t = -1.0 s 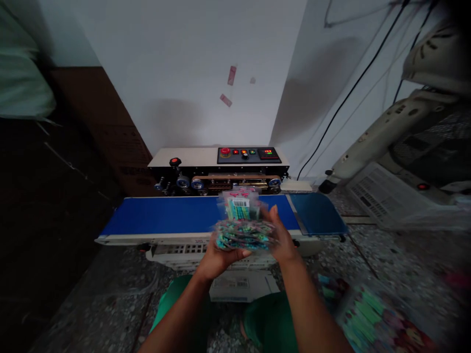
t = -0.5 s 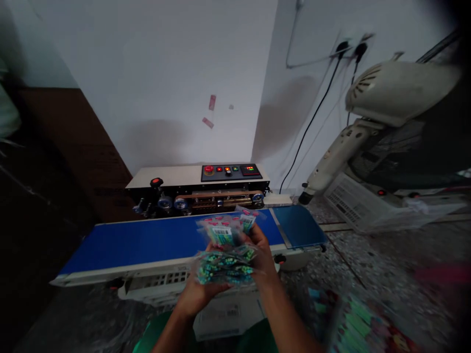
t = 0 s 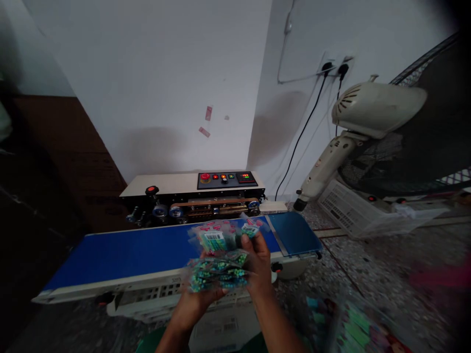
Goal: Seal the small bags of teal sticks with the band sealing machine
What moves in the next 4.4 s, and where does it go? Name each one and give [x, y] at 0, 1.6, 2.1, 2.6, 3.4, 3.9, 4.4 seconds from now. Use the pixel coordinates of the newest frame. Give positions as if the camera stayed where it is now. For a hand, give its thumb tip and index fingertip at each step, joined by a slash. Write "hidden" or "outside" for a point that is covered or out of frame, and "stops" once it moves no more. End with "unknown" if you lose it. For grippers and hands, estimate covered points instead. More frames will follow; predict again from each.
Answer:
bunch of small bags of teal sticks: [217, 259] [235, 278] [232, 274] [229, 270] stops
left hand: [226, 284]/[219, 258] [236, 290]/[239, 286] unknown
right hand: [245, 236]/[243, 230] [258, 229]/[252, 232] [247, 234]/[242, 236] [252, 232]/[246, 236] unknown

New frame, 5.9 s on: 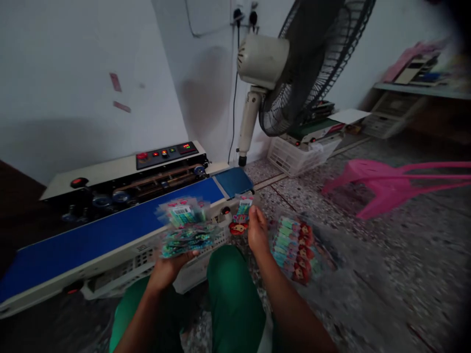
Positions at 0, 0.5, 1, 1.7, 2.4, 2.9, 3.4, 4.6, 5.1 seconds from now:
bunch of small bags of teal sticks: [185, 228] [181, 213] [171, 217] [178, 227] [179, 227] [164, 260] [172, 260] [198, 255] [201, 252]
small bag of teal sticks: [241, 215] [197, 191] [193, 196] [197, 188] [202, 191] [231, 218] [300, 249] hidden hidden
left hand: [195, 248]/[192, 237] [187, 233]/[185, 219] [177, 235]/[175, 224] [180, 238]/[182, 230] [180, 247]/[182, 232] [172, 285]/[174, 270] [187, 284]/[184, 268] [192, 290]/[194, 278] [187, 279]/[180, 240]
right hand: [253, 209]/[245, 215] [203, 192]/[199, 198] [197, 195]/[195, 198] [202, 183]/[201, 190] [206, 180]/[207, 188] [245, 208]/[242, 207] [293, 240]/[293, 244] [193, 278]/[193, 262] [196, 266]/[204, 244]

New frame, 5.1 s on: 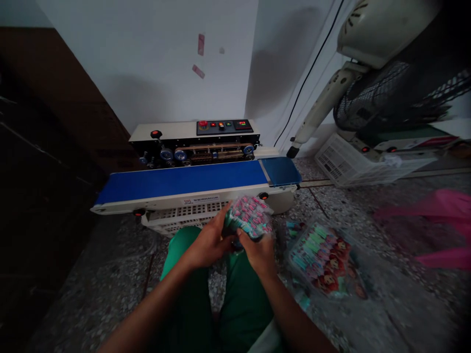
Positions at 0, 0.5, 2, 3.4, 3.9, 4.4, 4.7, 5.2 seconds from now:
bunch of small bags of teal sticks: [247, 220] [227, 234] [220, 246] [216, 251] [214, 252] [215, 248] stops
small bag of teal sticks: hidden hidden hidden hidden [335, 252] [315, 223] [276, 213] [250, 206]
left hand: [232, 236]/[231, 202] [213, 239]/[222, 218] [231, 259]/[232, 232] [231, 269]/[226, 227] [228, 274]/[223, 228] unknown
right hand: [241, 229]/[250, 214] [221, 245]/[235, 232] [225, 260]/[230, 243] [322, 253]/[322, 244] [328, 246]/[332, 248] [324, 225]/[326, 227] [289, 214]/[291, 214] [259, 202]/[252, 199]

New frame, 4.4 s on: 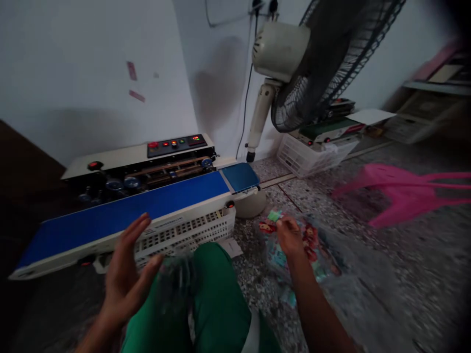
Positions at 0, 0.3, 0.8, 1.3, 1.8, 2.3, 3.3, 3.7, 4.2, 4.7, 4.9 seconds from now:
small bag of teal sticks: [272, 222] [234, 223] [208, 222] [200, 219] [217, 183] [221, 176] [131, 207] [72, 215] [92, 232] [126, 229] [128, 226]
right hand: [279, 222]/[281, 223] [238, 223]/[242, 221] [207, 218]/[200, 217] [198, 215]/[190, 212] [218, 174]/[218, 180] [221, 169]/[222, 173] [209, 193]/[213, 192] [209, 197]/[213, 196] [155, 204]/[159, 200] [119, 201]/[122, 204] [113, 215]/[119, 213]

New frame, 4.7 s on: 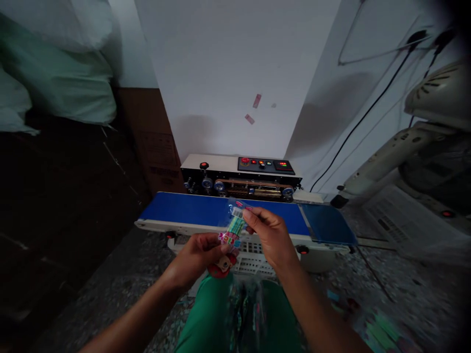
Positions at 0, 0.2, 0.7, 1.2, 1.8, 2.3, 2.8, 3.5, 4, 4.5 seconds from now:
small bag of teal sticks: [230, 236] [233, 234] [239, 238] [242, 247] [248, 253] [240, 239] [243, 240] [250, 252] [112, 258] hidden
left hand: [232, 247]/[235, 247] [236, 245]/[237, 250] [240, 253]/[241, 267] [244, 259]/[244, 279] [249, 267]/[247, 283] [240, 253]/[244, 268] [239, 255]/[241, 273] [246, 273]/[253, 275] [120, 248]/[127, 251] [181, 291]/[184, 280]
right hand: [246, 215]/[243, 216] [241, 226]/[239, 223] [247, 226]/[249, 236] [254, 226]/[250, 232] [265, 220]/[265, 234] [248, 249]/[245, 251] [246, 258]/[248, 273] [255, 250]/[252, 257] [284, 245]/[282, 238] [282, 287]/[274, 266]

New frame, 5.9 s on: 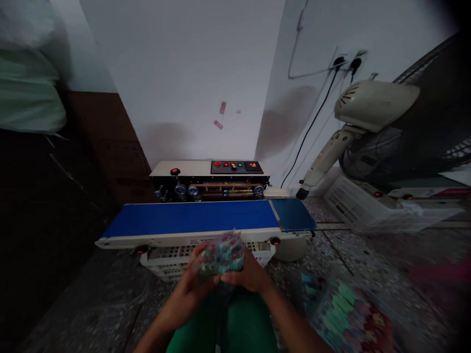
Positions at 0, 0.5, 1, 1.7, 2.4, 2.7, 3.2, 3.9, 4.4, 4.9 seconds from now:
bunch of small bags of teal sticks: [222, 256] [231, 196] [218, 194] [215, 194] [214, 197] stops
small bag of teal sticks: hidden hidden [238, 199] [236, 202] [249, 195] [260, 197] [273, 203] [227, 203] [184, 203] [184, 203]
small bag of teal sticks: hidden hidden hidden hidden [233, 207] [232, 210] [233, 211] [231, 208] [230, 208] [275, 203]
left hand: [220, 272]/[220, 246] [239, 221]/[237, 204] [229, 210]/[225, 202] [230, 209]/[224, 202] [231, 209]/[227, 204] [230, 211]/[226, 206] [232, 212]/[227, 209] [229, 211]/[223, 204] [228, 210]/[222, 204] [227, 212]/[221, 208]
right hand: [224, 278]/[221, 247] [231, 206]/[238, 190] [234, 204]/[237, 197] [240, 199]/[243, 203] [257, 194]/[255, 196] [269, 192]/[266, 193] [281, 195]/[280, 197] [243, 198]/[241, 201] [240, 200]/[238, 202] [282, 196]/[282, 197]

